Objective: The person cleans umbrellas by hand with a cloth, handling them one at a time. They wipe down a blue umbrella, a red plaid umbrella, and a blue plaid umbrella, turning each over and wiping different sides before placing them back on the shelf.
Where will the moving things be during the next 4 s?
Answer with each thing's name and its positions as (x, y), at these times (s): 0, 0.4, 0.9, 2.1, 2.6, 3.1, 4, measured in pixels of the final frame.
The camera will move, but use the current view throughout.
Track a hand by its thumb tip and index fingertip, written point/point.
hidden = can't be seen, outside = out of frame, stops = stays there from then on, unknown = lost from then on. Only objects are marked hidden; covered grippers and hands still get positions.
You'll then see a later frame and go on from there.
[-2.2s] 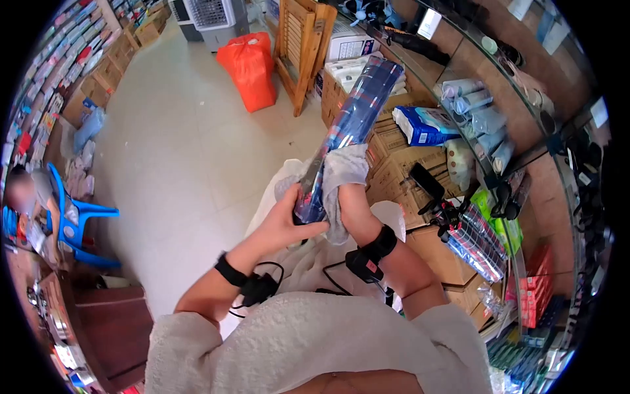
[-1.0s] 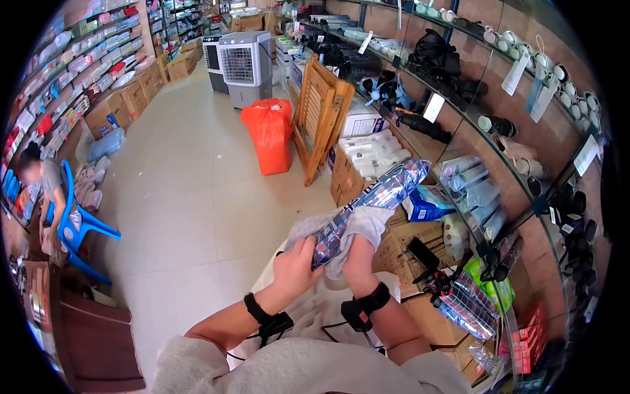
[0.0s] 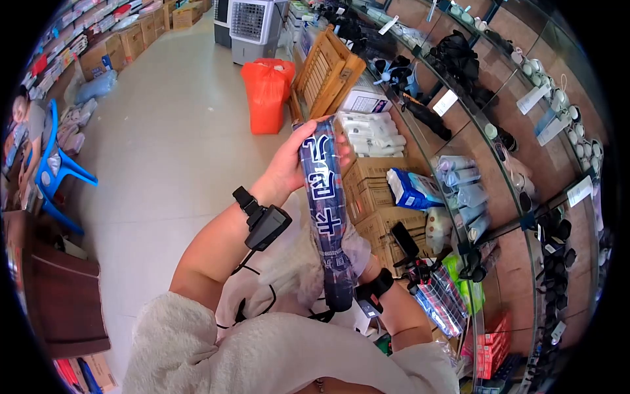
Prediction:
blue plaid umbrella in plastic sleeve: (326, 207) (335, 214) (300, 199) (315, 205) (337, 221) (321, 204) (343, 209)
light gray cleaning cloth: (346, 251) (348, 186) (338, 257) (344, 256) (362, 253) (349, 256) (359, 189)
left hand: (311, 116)/(332, 117) (346, 143)/(337, 131) (283, 125)/(285, 130) (293, 137)/(300, 142) (319, 159)/(329, 163) (309, 144)/(306, 146) (342, 150)/(338, 143)
right hand: (330, 239)/(321, 234) (332, 192)/(327, 182) (321, 254)/(320, 239) (330, 257)/(333, 240) (343, 249)/(336, 240) (344, 248)/(344, 240) (341, 204)/(339, 198)

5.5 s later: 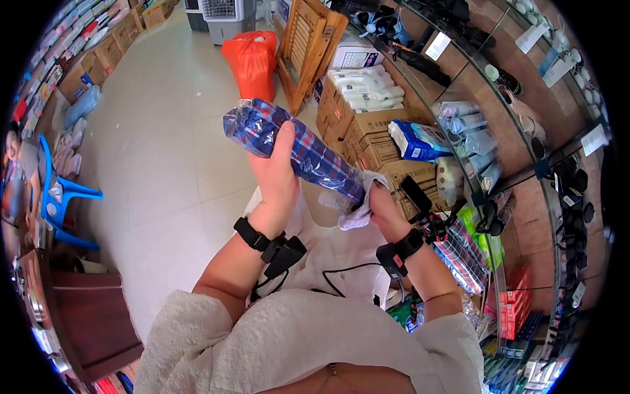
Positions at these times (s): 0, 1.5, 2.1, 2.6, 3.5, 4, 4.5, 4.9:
blue plaid umbrella in plastic sleeve: (297, 153) (345, 165) (395, 244) (400, 263) (477, 258) stops
light gray cleaning cloth: (359, 200) (424, 227) (456, 359) (449, 345) stops
dark folded umbrella with black handle: (418, 313) (418, 313) (418, 313) (418, 313) (418, 313) (418, 313) (418, 313) (424, 330)
left hand: (285, 121)/(277, 116) (322, 126)/(325, 125) (424, 200)/(422, 203) (439, 228)/(433, 235) (389, 208)/(393, 219) (387, 217)/(388, 227) (386, 227)/(387, 236) (375, 224)/(378, 230)
right hand: (364, 174)/(356, 171) (406, 213)/(406, 201) (454, 351)/(459, 348) (410, 293)/(411, 272) (490, 260)/(478, 262) (484, 278)/(477, 278) (443, 310)/(445, 310) (413, 310)/(426, 304)

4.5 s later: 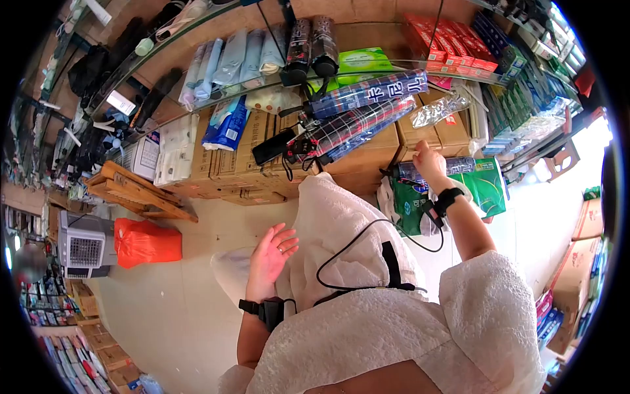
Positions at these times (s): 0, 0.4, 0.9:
dark folded umbrella with black handle: (441, 167) (436, 171) (412, 173)
left hand: (268, 229)/(283, 224) (259, 243)/(270, 236) (280, 238)/(298, 235)
right hand: (416, 152)/(418, 148) (407, 178)/(406, 161) (408, 182)/(403, 159)

